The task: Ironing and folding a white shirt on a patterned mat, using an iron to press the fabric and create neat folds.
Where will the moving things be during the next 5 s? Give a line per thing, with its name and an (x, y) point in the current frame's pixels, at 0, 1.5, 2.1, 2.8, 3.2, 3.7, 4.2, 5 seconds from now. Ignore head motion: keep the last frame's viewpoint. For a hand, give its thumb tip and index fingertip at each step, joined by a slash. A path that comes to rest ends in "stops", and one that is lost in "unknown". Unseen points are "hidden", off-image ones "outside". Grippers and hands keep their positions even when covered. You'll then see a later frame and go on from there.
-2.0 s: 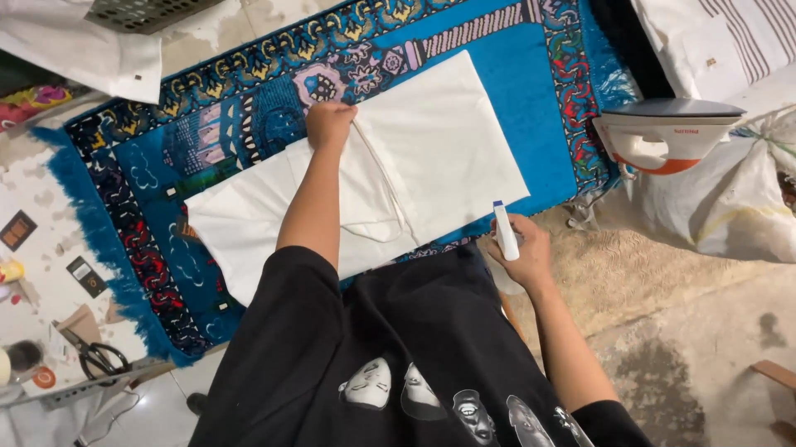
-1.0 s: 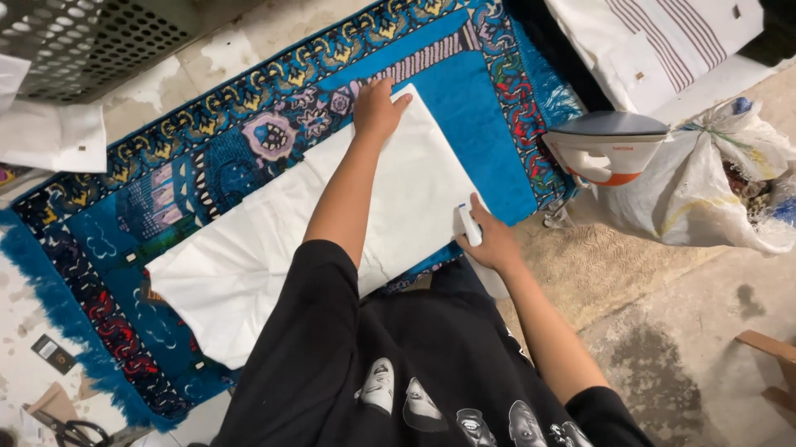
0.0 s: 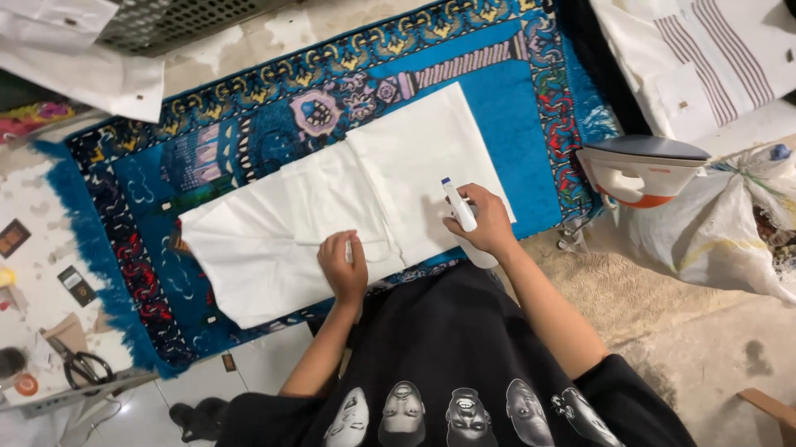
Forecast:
white spray bottle with blue nozzle: (468, 223) (746, 164) (738, 144) stops
white and orange iron: (641, 171) (641, 171) (641, 171) (486, 225) (404, 237) (369, 169) (369, 159) (379, 177)
left hand: (354, 237)/(357, 235) (410, 263)/(406, 263) (411, 264)/(411, 266) (412, 268)/(408, 265) (377, 277)/(382, 275) (369, 283)/(373, 278) (397, 268)/(397, 271) (386, 268)/(391, 266)
right hand: (447, 221)/(452, 200) (758, 143)/(784, 148) (724, 192)/(743, 184) (503, 221)/(506, 205) (410, 232)/(422, 218) (371, 158)/(382, 152) (365, 142)/(378, 133) (373, 161)/(385, 156)

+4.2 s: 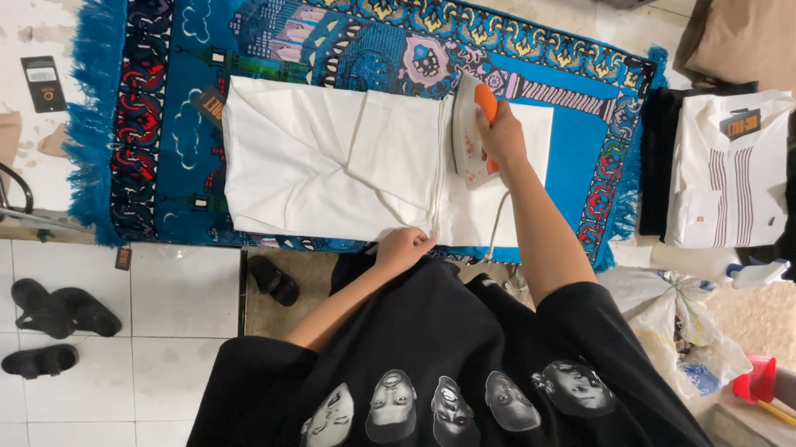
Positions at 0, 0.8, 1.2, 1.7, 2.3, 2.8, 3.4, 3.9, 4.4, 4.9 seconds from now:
white and orange iron: (476, 129) (472, 149) (469, 227) (507, 236) (534, 179) (503, 165) (529, 240) (558, 183) (561, 187) (584, 266)
left hand: (438, 240)/(427, 243) (427, 235)/(425, 235) (422, 228)/(424, 238) (444, 236)/(430, 245) (448, 236)/(438, 237) (432, 238)/(436, 233) (445, 233)/(437, 234) (440, 236)/(433, 236) stops
right hand: (478, 112)/(487, 111) (471, 133)/(478, 134) (465, 232)/(478, 235) (502, 233)/(513, 243) (538, 173)/(547, 173) (500, 169)/(505, 153) (524, 252)/(536, 247) (560, 186)/(564, 173) (557, 189)/(560, 178) (589, 272)/(596, 268)

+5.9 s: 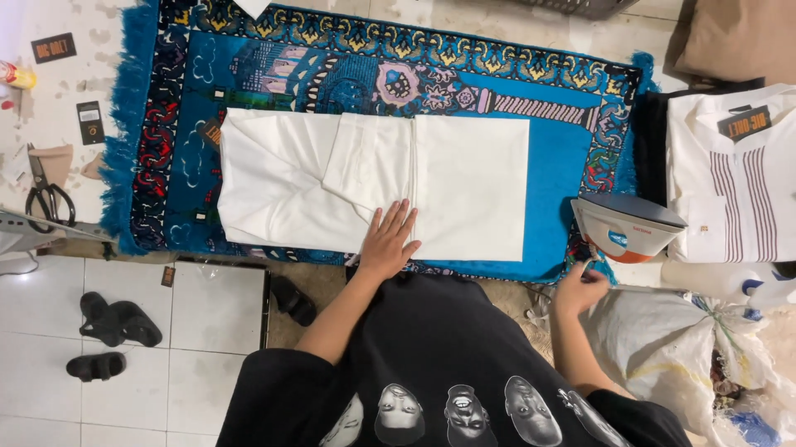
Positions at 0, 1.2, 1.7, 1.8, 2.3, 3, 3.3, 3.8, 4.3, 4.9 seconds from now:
plain white shirt with hang tag: (373, 184) (415, 190) (378, 187) (368, 193) (360, 184) (352, 179) (360, 187) stops
left hand: (421, 240)/(416, 209) (452, 257)/(451, 219) (377, 187)/(380, 174) (359, 186)/(367, 181) (307, 166)/(310, 155) (336, 148)/(335, 123) (445, 153)/(438, 135) (423, 136)/(418, 129) (442, 141)/(438, 138) (412, 123)/(425, 117)
right hand: (576, 263)/(590, 273) (548, 214)/(552, 203) (355, 238)/(364, 202) (386, 220)/(395, 191) (384, 216)/(399, 186) (424, 163)/(440, 144) (449, 138)/(449, 133) (450, 133)/(450, 129) (453, 140)/(453, 133) (418, 150)/(430, 136)

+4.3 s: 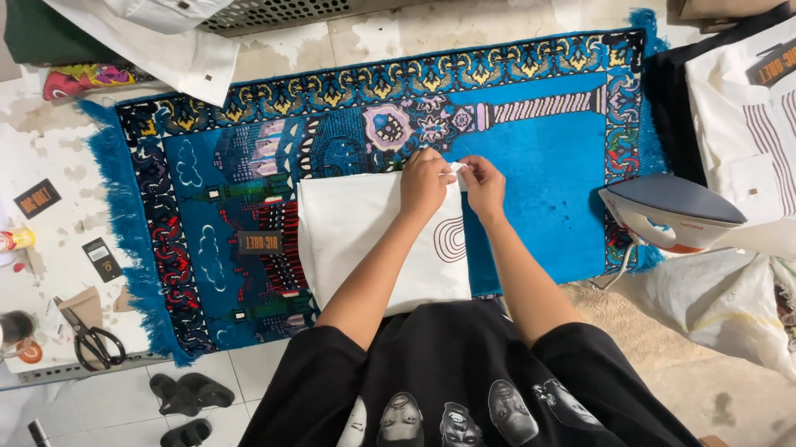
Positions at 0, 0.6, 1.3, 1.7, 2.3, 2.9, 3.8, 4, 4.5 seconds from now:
plain white shirt with hang tag: (383, 241) (384, 244) (386, 243) (384, 241) (384, 241) (391, 233) (465, 220) stops
left hand: (453, 176)/(448, 174) (421, 177)/(430, 159) (425, 165)/(399, 174) (349, 191)/(339, 167) (363, 278)/(345, 249) (336, 275)/(319, 268) (384, 198)/(369, 195) (380, 193)/(369, 188) (381, 189)/(373, 186)
right hand: (463, 168)/(462, 162) (433, 195)/(438, 173) (460, 161)/(461, 156) (426, 197)/(440, 165) (428, 273)/(447, 245) (452, 240)/(467, 237) (442, 311)/(423, 295) (443, 313)/(424, 296) (443, 319)/(424, 297)

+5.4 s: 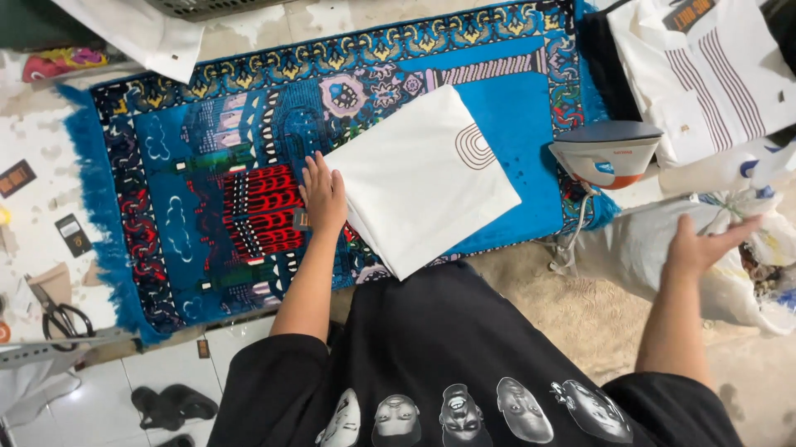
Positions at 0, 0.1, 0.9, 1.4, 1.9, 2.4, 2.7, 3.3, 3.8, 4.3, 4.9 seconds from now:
white spray bottle with blue nozzle: (724, 170) (724, 170) (717, 242) (508, 280) (473, 258) (441, 247) (452, 303) (488, 297) (698, 211) (728, 173) (714, 177)
left hand: (334, 171)/(318, 152) (346, 191)/(318, 172) (394, 261)/(372, 254) (390, 275)/(375, 263) (357, 210)/(348, 181) (322, 231)/(306, 206) (314, 247)/(298, 219) (317, 245)/(300, 219) (417, 273)/(418, 247) (395, 247)/(382, 253) (403, 234)/(400, 228)
right hand: (690, 212)/(762, 219) (705, 179)/outside (723, 229)/(777, 241) (494, 271)/(500, 254) (459, 252)/(466, 236) (422, 244)/(425, 227) (432, 300)/(435, 280) (466, 291)/(474, 272) (709, 192)/(743, 191) (711, 169)/outside (424, 257)/(411, 239)

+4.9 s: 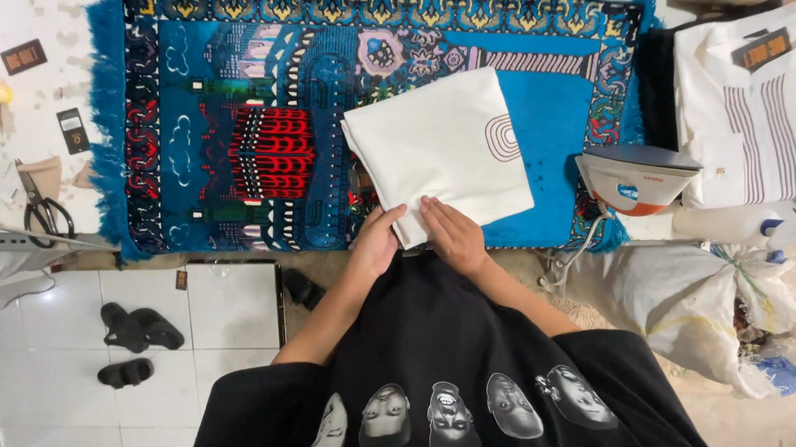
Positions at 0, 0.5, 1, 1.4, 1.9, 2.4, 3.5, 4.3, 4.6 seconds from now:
white and orange iron: (636, 180) (636, 180) (627, 165) (420, 207) (373, 140) (412, 237) (404, 156) (517, 190) (434, 227)
left hand: (409, 203)/(407, 196) (384, 204)/(374, 197) (345, 201)/(328, 194) (332, 163)/(333, 158) (317, 183)/(319, 178) (355, 160)/(354, 131) (339, 147)/(349, 124) (369, 172)/(349, 125) (362, 158)/(349, 123)
right hand: (425, 230)/(417, 208) (468, 239)/(471, 230) (618, 190)/(637, 187) (422, 214)/(433, 193) (368, 134)/(379, 126) (416, 262)/(424, 240) (406, 156)/(413, 146) (523, 187)/(529, 181) (434, 246)/(439, 231)

